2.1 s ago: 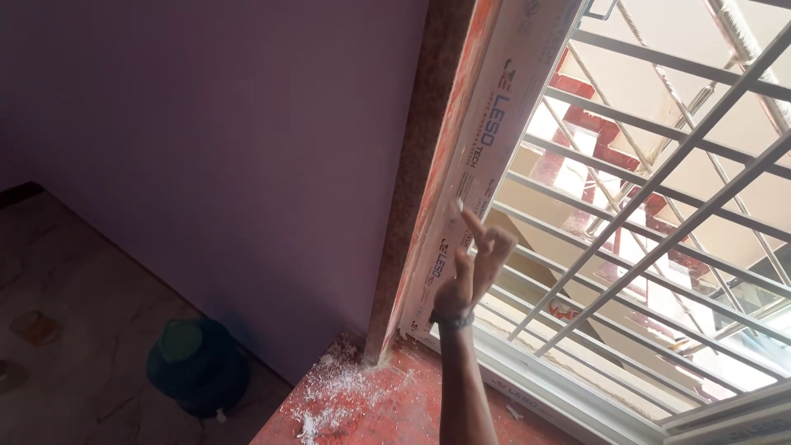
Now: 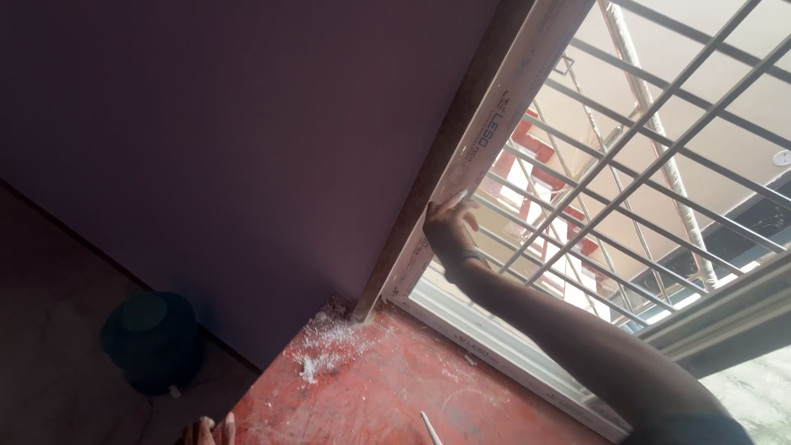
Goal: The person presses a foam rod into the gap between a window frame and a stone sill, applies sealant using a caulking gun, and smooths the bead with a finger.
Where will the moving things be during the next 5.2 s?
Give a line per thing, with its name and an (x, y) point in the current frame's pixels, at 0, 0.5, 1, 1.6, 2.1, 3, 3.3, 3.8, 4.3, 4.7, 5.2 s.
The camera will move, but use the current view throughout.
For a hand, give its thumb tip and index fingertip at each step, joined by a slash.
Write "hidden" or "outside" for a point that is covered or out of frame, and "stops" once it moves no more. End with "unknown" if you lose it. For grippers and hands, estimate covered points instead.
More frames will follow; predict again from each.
right hand: (455, 235)/(462, 197) (500, 222)/(476, 172) (483, 226)/(465, 200) (470, 238)/(449, 216) (464, 250)/(444, 236) (496, 197)/(483, 161) (470, 196)/(461, 176) (449, 202)/(451, 182) (508, 195)/(491, 167) (487, 200)/(474, 140) (483, 220)/(453, 175)

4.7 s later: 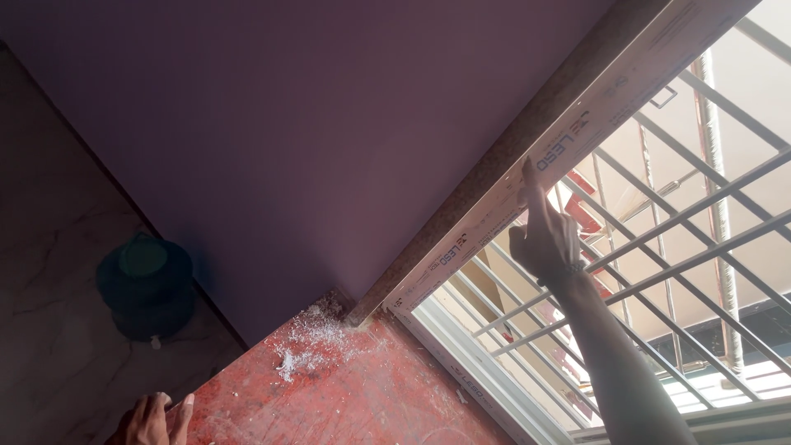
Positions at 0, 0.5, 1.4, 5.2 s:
right hand: (531, 225)/(535, 162) (521, 244)/(504, 192) (513, 209)/(522, 189) (504, 286)/(485, 248)

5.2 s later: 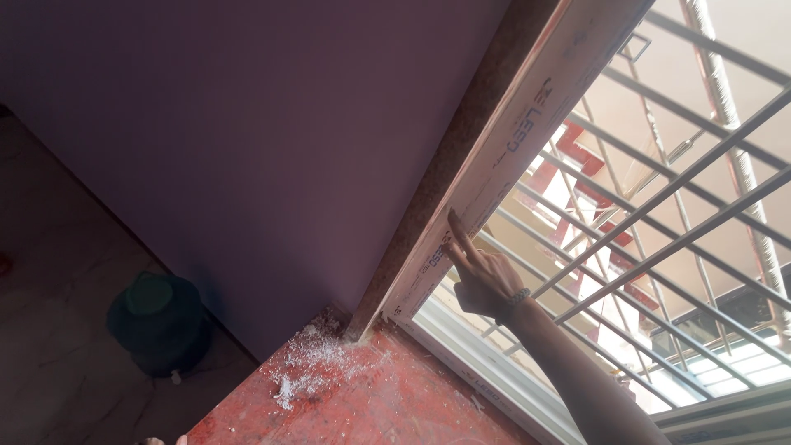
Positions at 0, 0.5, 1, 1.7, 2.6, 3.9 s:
right hand: (475, 280)/(448, 245) (462, 293)/(439, 261) (462, 303)/(444, 273) (458, 298)/(448, 273) (449, 299)/(441, 278) (428, 327)/(417, 308)

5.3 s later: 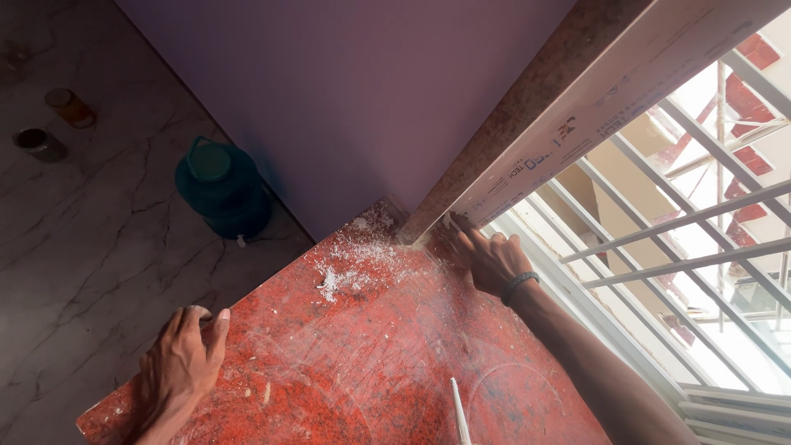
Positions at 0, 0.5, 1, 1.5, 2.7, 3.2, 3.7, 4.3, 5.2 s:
left hand: (225, 316)/(207, 324) (228, 315)/(209, 322) (231, 311)/(212, 317) (236, 307)/(218, 310) (239, 300)/(224, 309) (236, 310)/(219, 312) (238, 314)/(221, 318) (237, 319)/(220, 327) (236, 327)/(221, 338)
right hand: (475, 254)/(466, 231) (483, 259)/(463, 229) (486, 249)/(456, 219) (497, 278)/(497, 235) (508, 218)/(502, 209) (540, 192)/(530, 185) (544, 207)/(536, 182) (505, 239)/(504, 203) (486, 254)/(478, 218)

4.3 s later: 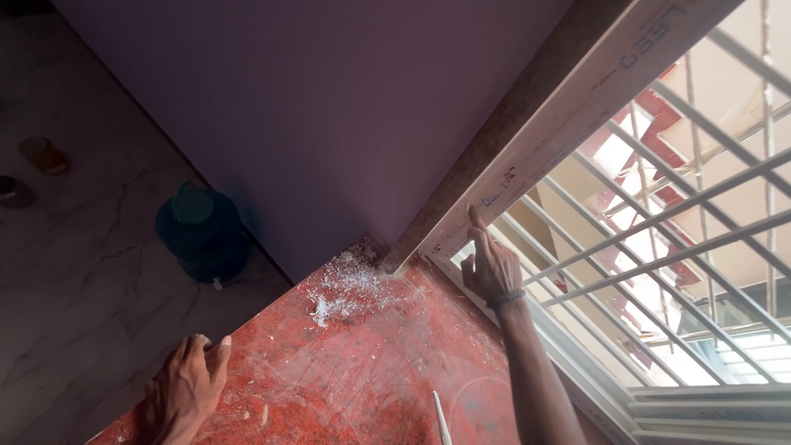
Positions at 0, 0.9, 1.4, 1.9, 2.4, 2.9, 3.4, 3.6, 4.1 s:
left hand: (228, 343)/(209, 353) (226, 352)/(209, 364) (225, 353)/(209, 366) (223, 359)/(208, 371) (223, 361)/(207, 371) (226, 358)/(209, 370) (229, 357)/(213, 365) (229, 356)/(215, 369) (224, 352)/(211, 363)
right hand: (476, 257)/(474, 226) (460, 274)/(452, 241) (447, 273)/(445, 252) (446, 273)/(444, 250) (438, 282)/(437, 259) (440, 278)/(433, 257) (440, 285)/(429, 263) (431, 285)/(429, 261) (447, 293)/(433, 276)

